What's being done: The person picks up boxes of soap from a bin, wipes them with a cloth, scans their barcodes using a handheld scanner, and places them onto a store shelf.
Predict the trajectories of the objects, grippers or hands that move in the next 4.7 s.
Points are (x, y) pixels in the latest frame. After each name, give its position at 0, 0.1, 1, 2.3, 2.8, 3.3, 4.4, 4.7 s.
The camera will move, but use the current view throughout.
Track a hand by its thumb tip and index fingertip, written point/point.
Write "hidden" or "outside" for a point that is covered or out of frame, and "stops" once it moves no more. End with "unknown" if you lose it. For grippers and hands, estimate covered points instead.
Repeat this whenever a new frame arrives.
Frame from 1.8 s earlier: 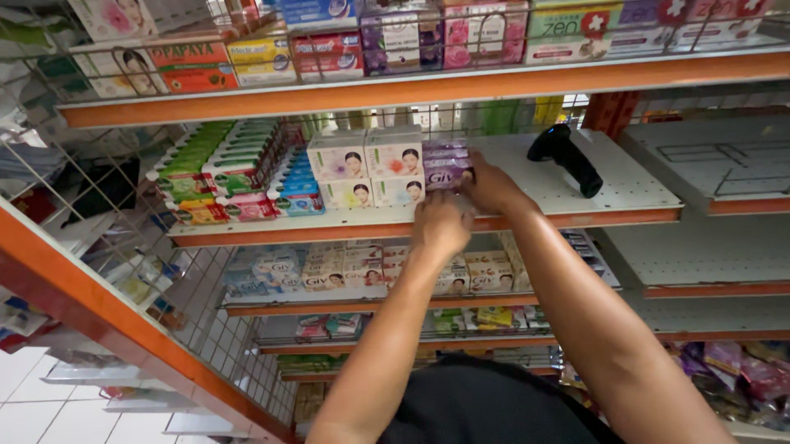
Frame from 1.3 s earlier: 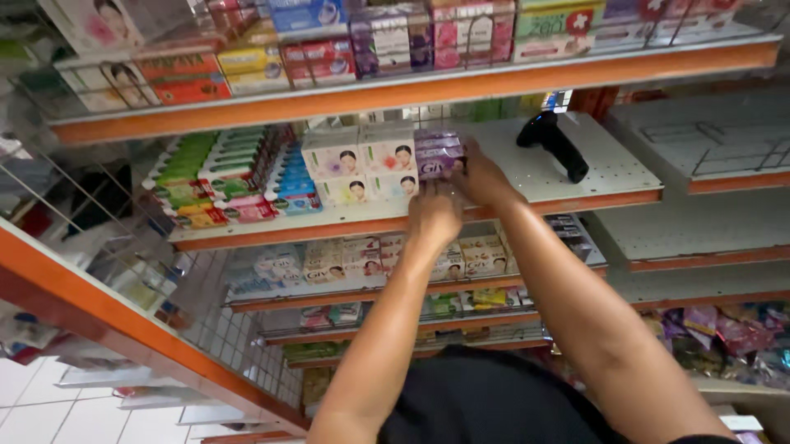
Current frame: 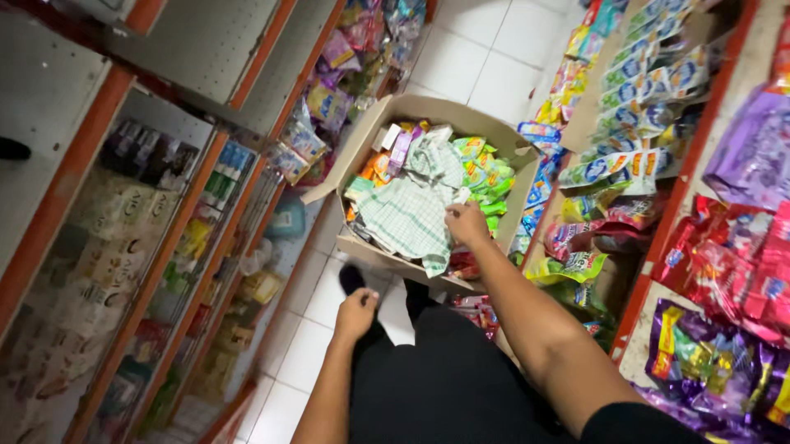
purple Giv soap box: (401, 150) (401, 150) (430, 126) (392, 194) hidden hidden (437, 172) (400, 145)
green-and-white checked cloth: (413, 210) (421, 210) (465, 159) (415, 173) (401, 165) (418, 174) (452, 130) (428, 150)
left hand: (375, 298)/(372, 297) (384, 290)/(383, 289) (444, 145)/(418, 130) (382, 181)/(401, 174) (378, 174)/(398, 175) (407, 172)/(415, 165) (422, 153)/(445, 149) (391, 132)/(396, 114)
right hand: (444, 217)/(444, 210) (445, 213)/(446, 209) (482, 185)/(488, 191) (402, 200)/(398, 190) (396, 198)/(390, 181) (426, 174)/(415, 172) (500, 121)/(477, 146) (440, 171)/(428, 168)

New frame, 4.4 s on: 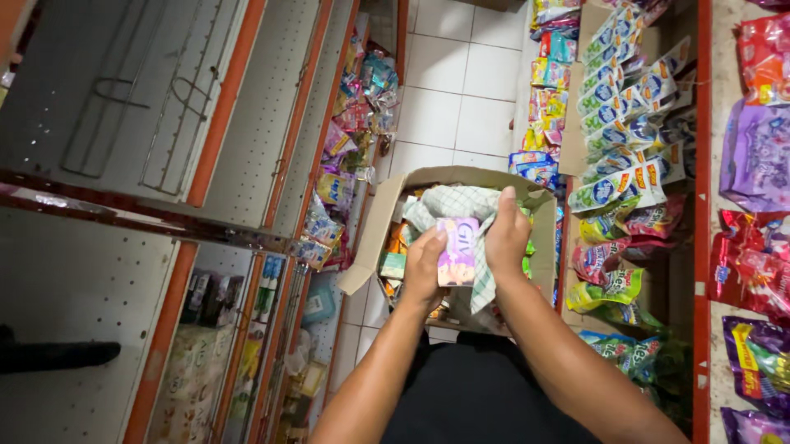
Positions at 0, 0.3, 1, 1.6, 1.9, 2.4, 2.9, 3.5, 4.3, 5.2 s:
purple Giv soap box: (458, 250) (418, 227) (424, 217) (419, 223) (446, 254) (449, 256) (427, 261) (333, 351) outside outside
green-and-white checked cloth: (467, 210) (452, 236) (458, 218) (442, 233) (466, 221) (441, 212) (456, 245) (421, 260) stops
black handheld barcode scanner: (43, 355) (43, 355) (43, 355) (43, 355) (43, 355) (43, 355) (43, 355) (43, 355) (43, 355) outside
left hand: (442, 234)/(460, 226) (409, 217)/(409, 197) (427, 212)/(430, 209) (433, 210)/(438, 202) (431, 227)/(446, 214) (446, 227)/(465, 226) (403, 237)/(423, 225) (289, 360)/(313, 331) outside outside
right hand: (508, 196)/(488, 217) (460, 248)/(445, 242) (455, 230)/(452, 204) (449, 215)/(437, 196) (495, 192)/(480, 184) (478, 209)/(461, 212) (469, 214)/(467, 223) (366, 372)/(348, 354) outside outside

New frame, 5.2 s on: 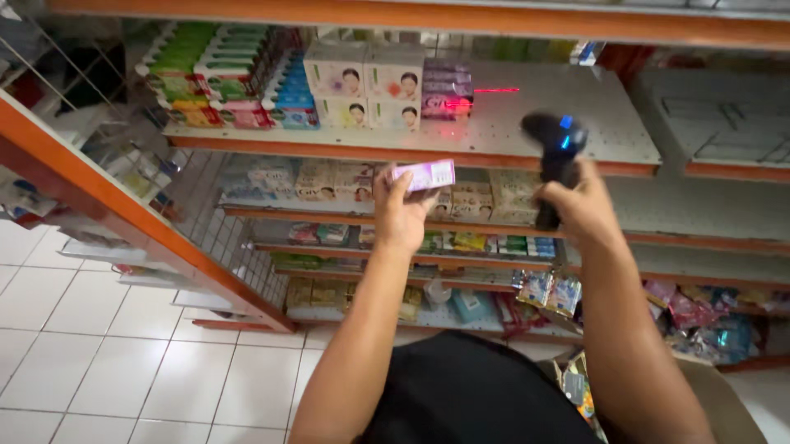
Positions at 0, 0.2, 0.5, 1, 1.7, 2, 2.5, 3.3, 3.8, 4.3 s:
purple Giv soap box: (423, 175) (428, 165) (429, 163) (428, 161) (428, 144) (435, 134) (447, 124) (446, 115) (445, 160) (445, 160)
black handheld barcode scanner: (557, 150) (512, 210) (484, 217) (487, 205) (556, 78) (551, 81) (526, 169) stops
left hand: (404, 174)/(393, 164) (416, 167)/(402, 146) (417, 170)/(404, 144) (413, 163)/(404, 141) (413, 147)/(416, 137) (423, 141)/(419, 127) (437, 129)/(436, 112) (453, 150)/(435, 134) (455, 236)/(445, 222) (435, 439)/(424, 435)
right hand: (545, 188)/(556, 169) (493, 228)/(494, 214) (468, 238)/(468, 238) (471, 228)/(468, 222) (551, 95)/(567, 87) (548, 96)/(570, 89) (464, 129)/(467, 109) (462, 120)/(476, 96) (493, 213)/(503, 201) outside

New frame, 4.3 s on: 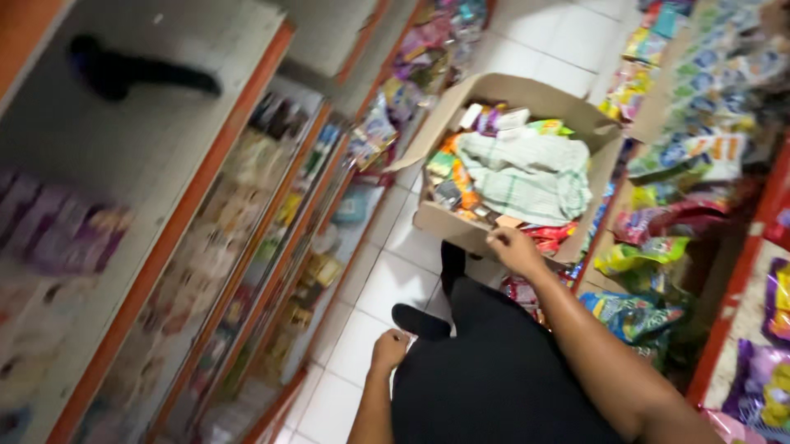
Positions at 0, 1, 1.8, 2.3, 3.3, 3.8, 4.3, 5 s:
green-and-white checked cloth: (525, 176) (617, 69) (649, 54) (672, 18) outside outside outside outside
small white soap box: hidden hidden (558, 96) (561, 88) (536, 90) (547, 76) (573, 45) (593, 35)
left hand: (409, 325)/(403, 330) (508, 170)/(500, 174) (559, 102)/(543, 100) (566, 94)/(539, 88) (533, 88)/(521, 84) (540, 74)/(524, 69) (554, 44)/(555, 40) (576, 33)/(574, 35)
right hand: (490, 237)/(491, 234) (572, 146)/(561, 152) (635, 155)/(632, 150) (690, 147)/(694, 128) (558, 85)/(566, 73) (587, 64)/(578, 66) (620, 46)/(607, 45) (607, 28)/(603, 20)

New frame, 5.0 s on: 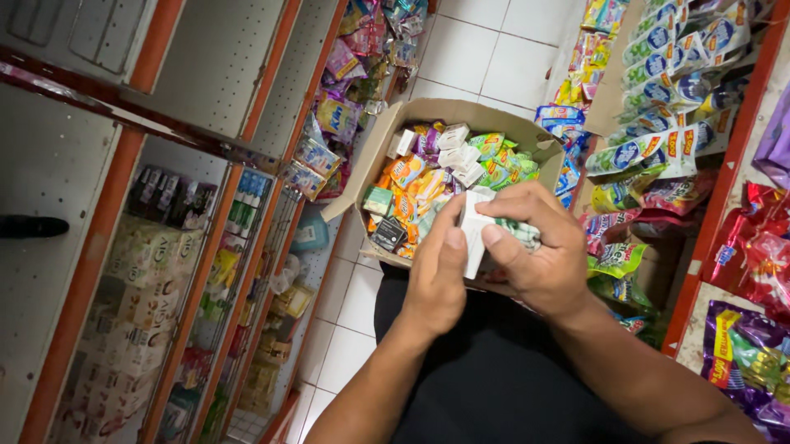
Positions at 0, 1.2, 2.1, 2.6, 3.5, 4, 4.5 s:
green-and-white checked cloth: (516, 232) (493, 231) (470, 241) (466, 226) (459, 216) (454, 255) (442, 271)
small white soap box: (475, 229) (460, 211) (424, 208) (424, 219) (421, 227) (419, 246) (421, 241)
left hand: (452, 234)/(462, 197) (465, 235)/(431, 186) (409, 204)/(408, 183) (418, 212)/(416, 186) (377, 214)/(403, 204) (380, 221)/(403, 189) (395, 226)/(417, 204)
right hand: (488, 232)/(485, 211) (501, 199)/(476, 198) (484, 197)/(460, 189) (470, 198)/(462, 198) (440, 216)/(449, 208) (450, 238)/(452, 232) (442, 232)/(437, 232)

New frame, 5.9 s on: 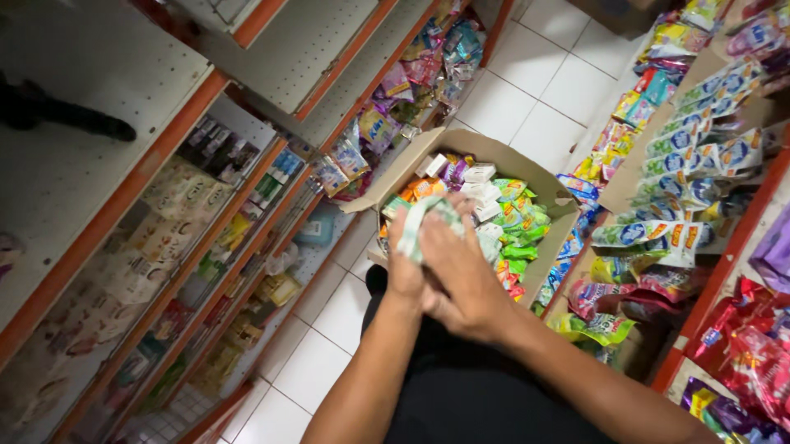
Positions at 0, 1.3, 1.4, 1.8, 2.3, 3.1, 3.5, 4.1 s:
green-and-white checked cloth: (426, 224) (462, 253) (458, 261) (500, 201) (394, 266) stops
black handheld barcode scanner: (56, 111) (56, 111) (56, 111) (56, 111) outside (90, 381) (71, 435) outside
small white soap box: hidden (440, 196) (448, 194) (332, 219) (163, 335) (54, 420) (57, 399) (70, 394)
left hand: (396, 209)/(444, 191) (433, 200)/(424, 185) (446, 203)/(438, 185) (335, 224)/(321, 205) (131, 348)/(138, 334) (27, 430)/(39, 421) (35, 405)/(45, 398) (17, 420)/(45, 385)
right hand: (425, 300)/(426, 233) (427, 273)/(435, 243) (438, 257)/(440, 244) (607, 168)/(623, 148) (86, 134)/(82, 105) (182, 351)/(166, 343) (164, 406)/(172, 390) (72, 165)/(70, 153)

